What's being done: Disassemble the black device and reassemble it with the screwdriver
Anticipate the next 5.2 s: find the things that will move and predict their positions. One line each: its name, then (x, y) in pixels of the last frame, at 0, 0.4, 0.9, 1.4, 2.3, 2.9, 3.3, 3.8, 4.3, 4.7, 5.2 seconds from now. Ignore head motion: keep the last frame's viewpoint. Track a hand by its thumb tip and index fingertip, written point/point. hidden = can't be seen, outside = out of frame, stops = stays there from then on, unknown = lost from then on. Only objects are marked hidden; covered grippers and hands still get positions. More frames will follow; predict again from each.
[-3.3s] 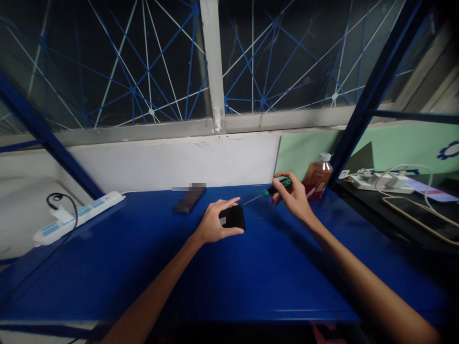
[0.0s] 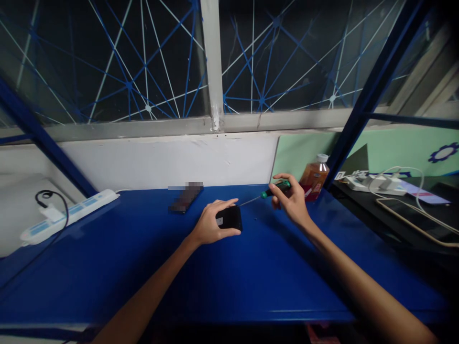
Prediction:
flat black rectangular device: (221, 219) (220, 219) (220, 219) (219, 219) (220, 219) (217, 227) stops
left hand: (241, 233)/(240, 200) (240, 232)/(239, 200) (240, 232)/(238, 200) (239, 231)/(238, 199) (239, 232)/(238, 199) (241, 242)/(245, 212) (240, 242)/(245, 213) (243, 224)/(244, 217) (242, 221)/(242, 222) (239, 216)/(241, 216) (240, 216)/(242, 217)
right hand: (271, 185)/(274, 179) (268, 188)/(273, 179) (268, 188)/(272, 181) (267, 190)/(273, 179) (264, 191)/(272, 181) (269, 195)/(275, 191) (268, 197)/(272, 193) (267, 192)/(276, 190) (266, 191)/(275, 190) (269, 189)/(279, 189) (269, 189)/(279, 189)

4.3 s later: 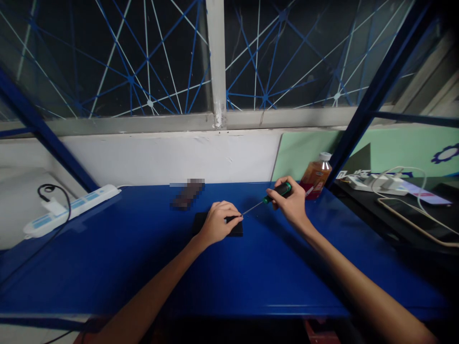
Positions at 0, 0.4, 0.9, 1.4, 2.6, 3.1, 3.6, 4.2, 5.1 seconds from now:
flat black rectangular device: (219, 225) (218, 224) (219, 225) (218, 224) (222, 212) stops
left hand: (243, 218)/(244, 219) (241, 213)/(243, 213) (241, 213)/(244, 214) (242, 213)/(244, 214) (239, 220)/(233, 201) (239, 221)/(231, 205) stops
right hand: (268, 189)/(277, 188) (271, 186)/(281, 186) (271, 186)/(282, 187) (270, 188)/(280, 188) (275, 188)/(286, 188) (275, 189)/(282, 185) (278, 186)/(280, 179) stops

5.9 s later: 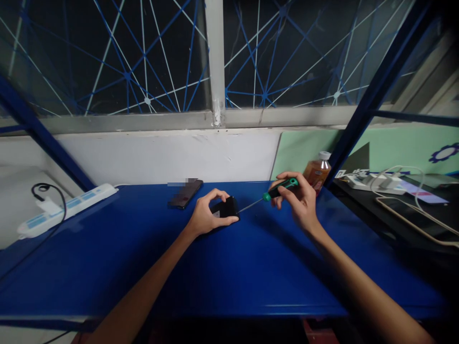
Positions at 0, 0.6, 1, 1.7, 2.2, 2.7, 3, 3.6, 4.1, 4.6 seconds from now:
right hand: (279, 186)/(281, 179) (274, 186)/(279, 180) (274, 186)/(278, 180) (271, 189)/(277, 178) (270, 191)/(276, 177) (267, 193)/(272, 178) (272, 190)/(275, 171) (267, 192)/(277, 174) (266, 191)/(276, 177) (270, 190)/(274, 176)

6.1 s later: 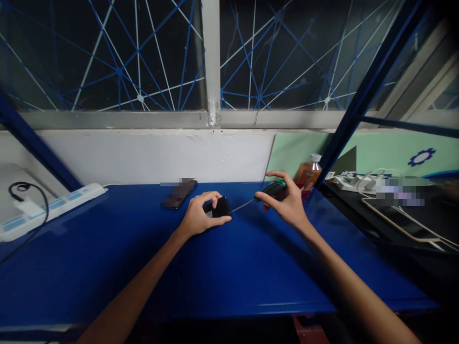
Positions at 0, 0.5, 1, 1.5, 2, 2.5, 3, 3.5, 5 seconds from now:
flat black rectangular device: (212, 210) (212, 212) (208, 223) (208, 223) (209, 224) (213, 221) (213, 214) (210, 219) (209, 219)
left hand: (229, 218)/(214, 210) (230, 219)/(216, 211) (232, 233)/(224, 218) (233, 233)/(232, 212) (226, 232)/(233, 217) (227, 230)/(233, 209) (232, 220)/(232, 205) (236, 217)/(234, 212) (231, 214)/(226, 217)
right hand: (258, 195)/(267, 175) (262, 189)/(269, 177) (256, 196)/(260, 188) (255, 197)/(258, 190) (258, 195)/(261, 188) (265, 189)/(272, 182) (261, 188)/(267, 186) (260, 186)/(267, 186) (254, 194)/(261, 189)

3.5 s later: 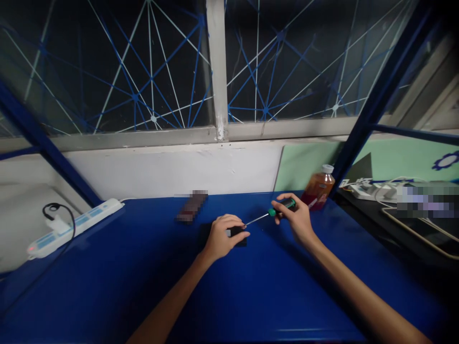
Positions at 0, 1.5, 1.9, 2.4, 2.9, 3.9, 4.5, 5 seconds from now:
green and black screwdriver: (274, 212) (269, 215) (268, 220) (271, 217) (278, 211) (279, 211) (281, 209) (282, 208)
left hand: (250, 233)/(247, 228) (244, 228)/(240, 232) (244, 231)/(237, 233) (244, 249)/(243, 222) (239, 237)/(237, 217) (210, 233)/(237, 219) (228, 257)/(237, 227) (249, 258)/(249, 223)
right hand: (273, 201)/(280, 200) (267, 210)/(274, 203) (265, 215)/(272, 208) (269, 211)/(276, 205) (277, 203)/(285, 198) (277, 204)/(285, 198) (280, 201)/(287, 197) (282, 200)/(290, 195)

